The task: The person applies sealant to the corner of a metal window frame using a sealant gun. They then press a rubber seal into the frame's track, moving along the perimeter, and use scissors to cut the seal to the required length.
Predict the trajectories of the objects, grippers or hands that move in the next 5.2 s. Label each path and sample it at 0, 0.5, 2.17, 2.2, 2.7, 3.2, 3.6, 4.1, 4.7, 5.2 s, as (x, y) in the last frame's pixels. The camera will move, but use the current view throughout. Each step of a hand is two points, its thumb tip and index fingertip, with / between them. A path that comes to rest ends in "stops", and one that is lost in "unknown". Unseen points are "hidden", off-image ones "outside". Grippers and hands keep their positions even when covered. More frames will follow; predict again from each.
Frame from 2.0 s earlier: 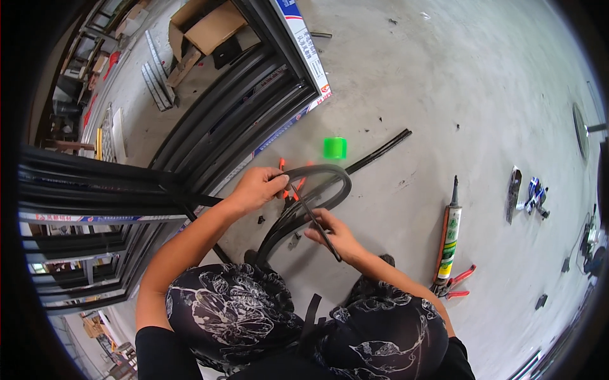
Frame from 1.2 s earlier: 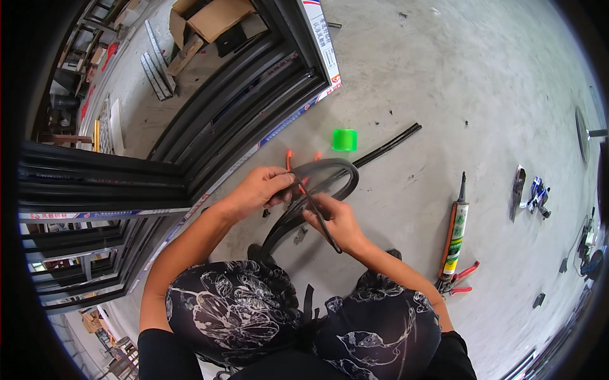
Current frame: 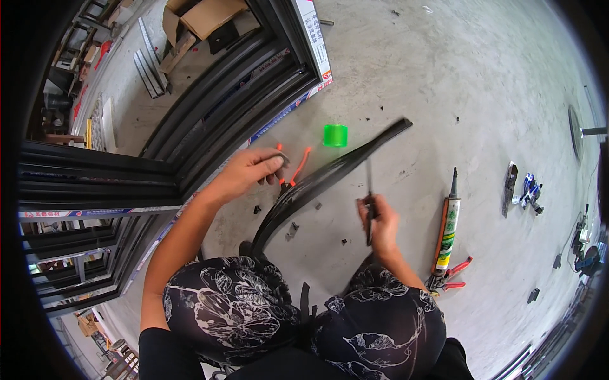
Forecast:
black scissors: (369, 201) (396, 218) stops
black rubber seal strip: (304, 190) (344, 190) (292, 174) (290, 176) (289, 116) (217, 147) (214, 120) (290, 58) (294, 109) (243, 160)
long black rubber seal strip: (295, 203) (334, 195) (270, 210) (268, 211) (300, 123) (229, 157) (216, 121) (247, 147) (283, 152) (237, 247)
left hand: (281, 162)/(286, 168) (281, 147)/(282, 136) (314, 99)/(343, 89) (311, 98)/(343, 88) (311, 149)/(310, 92) (237, 278)/(229, 271) (177, 252)/(169, 245) (298, 73)/(286, 75) (323, 90)/(307, 94) (260, 314)/(243, 305)
right hand: (360, 207)/(367, 202) (423, 203)/(426, 193) (321, 129)/(340, 126) (322, 128)/(340, 123) (298, 76)/(317, 75) outside outside (443, 59)/(435, 56) (264, 161)/(270, 168) (247, 100)/(257, 111)

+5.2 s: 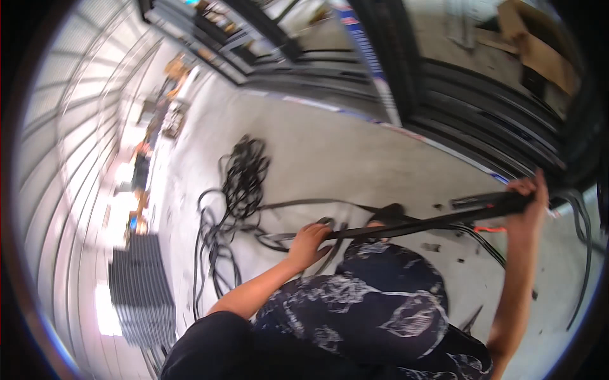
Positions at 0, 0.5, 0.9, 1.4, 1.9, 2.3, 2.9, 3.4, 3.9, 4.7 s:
black scissors: (472, 320) (472, 320) (472, 320) (472, 320) (472, 320) (472, 320) (464, 319) (466, 298) (475, 276) (473, 269)
black rubber seal strip: (509, 201) (539, 214) (537, 251) (549, 243) (556, 229) (548, 223) (552, 218) stops
long black rubber seal strip: (428, 224) (390, 161) (469, 210) (486, 252) (478, 245) (469, 240) (465, 230) (462, 231) stops
left hand: (328, 249)/(330, 231) (192, 134)/(190, 130) (296, 101)/(293, 90) (471, 213)/(480, 195) (511, 262)/(496, 257) (505, 250)/(494, 242) (514, 239)/(501, 233) stops
right hand: (536, 170)/(532, 184) (583, 178)/(579, 200) (572, 237)/(563, 252) (538, 231)/(529, 238) (542, 218)/(534, 226) (511, 270)/(510, 273) (449, 328)/(462, 322) (451, 310)/(456, 295) (464, 287)/(470, 268) (464, 277)/(468, 265)

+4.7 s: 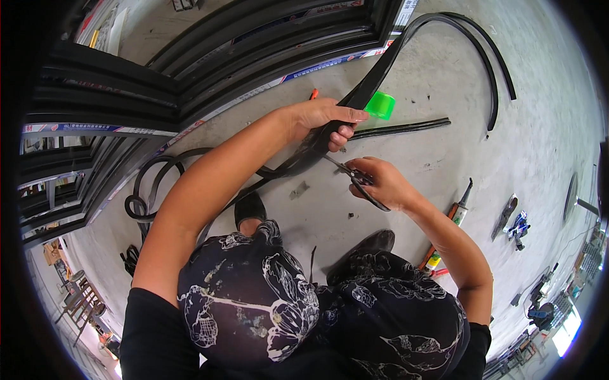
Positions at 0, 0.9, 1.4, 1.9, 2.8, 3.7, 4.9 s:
black scissors: (354, 177) (345, 186) (348, 197) (344, 197) (412, 195) (364, 168) (359, 179)
black rubber seal strip: (393, 52) (393, 57) (389, 61) (390, 63) (429, 115) (343, 70) (252, 45)
long black rubber seal strip: (304, 160) (309, 170) (308, 179) (307, 179) (333, 185) (553, 109) (553, 109)
left hand: (368, 115)/(348, 123) (370, 130)/(354, 140) (363, 135)/(352, 146) (366, 137)/(354, 149) (296, 192)/(291, 173) (181, 85)/(225, 79) (102, 60)/(129, 48)
right hand: (355, 187)/(349, 173) (345, 194)/(352, 193) (346, 204)/(356, 203) (338, 201)/(349, 199) (413, 203)/(415, 187) (369, 180)/(371, 160) (355, 105)/(385, 97)

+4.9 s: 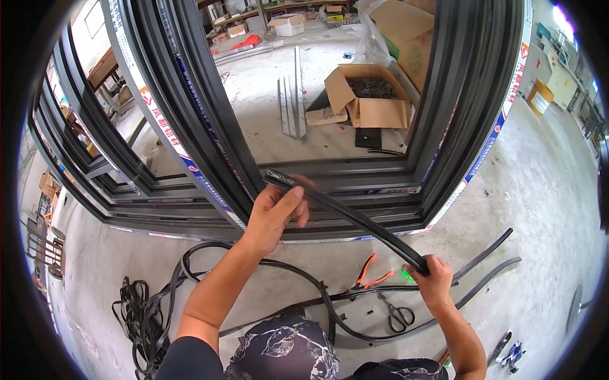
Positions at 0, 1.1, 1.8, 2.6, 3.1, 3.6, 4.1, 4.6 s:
black rubber seal strip: (371, 226) (454, 7) (490, 11) outside (503, 0) (507, 7) (519, 16) (504, 15)
left hand: (302, 187)/(310, 187) outside unknown

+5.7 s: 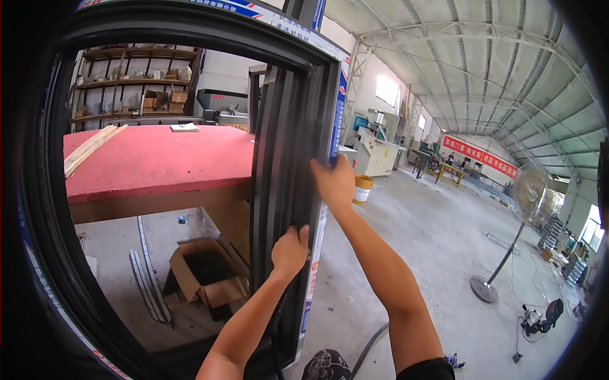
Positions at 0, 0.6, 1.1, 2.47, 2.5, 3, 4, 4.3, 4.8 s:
black rubber seal strip: (300, 228) (300, 230) (297, 230) (303, 214) (303, 213) (307, 208) (295, 229) (253, 262) (291, 232)
left hand: (304, 228)/(301, 240) (302, 227)/(299, 236) (301, 229)/(298, 237) (303, 217)/(303, 224) (303, 216)/(303, 223) (308, 210)/(304, 214) (299, 206)/(299, 219) (275, 159)/(277, 179) (297, 188)/(290, 201)
right hand: (313, 164)/(332, 166) (310, 183)/(330, 175) (316, 157)/(335, 159) (328, 133)/(331, 149) (327, 134)/(330, 150) (328, 135)/(330, 151) (320, 122)/(325, 105) (322, 124)/(325, 106) (326, 139)/(335, 141)

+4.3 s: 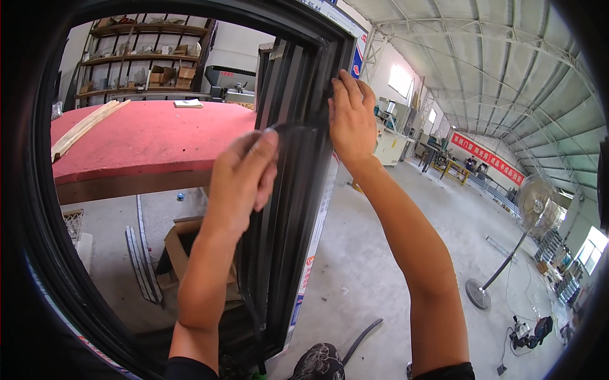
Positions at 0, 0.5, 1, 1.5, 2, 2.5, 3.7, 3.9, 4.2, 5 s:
black rubber seal strip: (240, 256) (287, 222) (299, 208) (295, 199) (302, 212) (298, 225) (305, 223) (305, 207) (306, 208) (302, 221)
left hand: (272, 139)/(273, 163) (299, 173)/(290, 186) (309, 136)/(300, 148) (308, 108)/(302, 121) (326, 136)/(305, 147) (319, 164)/(303, 172) (320, 172)/(306, 174) (317, 178)/(302, 176) (310, 207)/(297, 208) (298, 243)/(294, 244)
right hand: (332, 102)/(337, 83) (335, 121)/(345, 124) (329, 120)/(340, 126) (327, 119)/(339, 127) (336, 64)/(357, 72) (329, 75)/(357, 78) (328, 82)/(362, 72) (323, 93)/(366, 76) (322, 94)/(369, 74) (317, 122)/(363, 95)

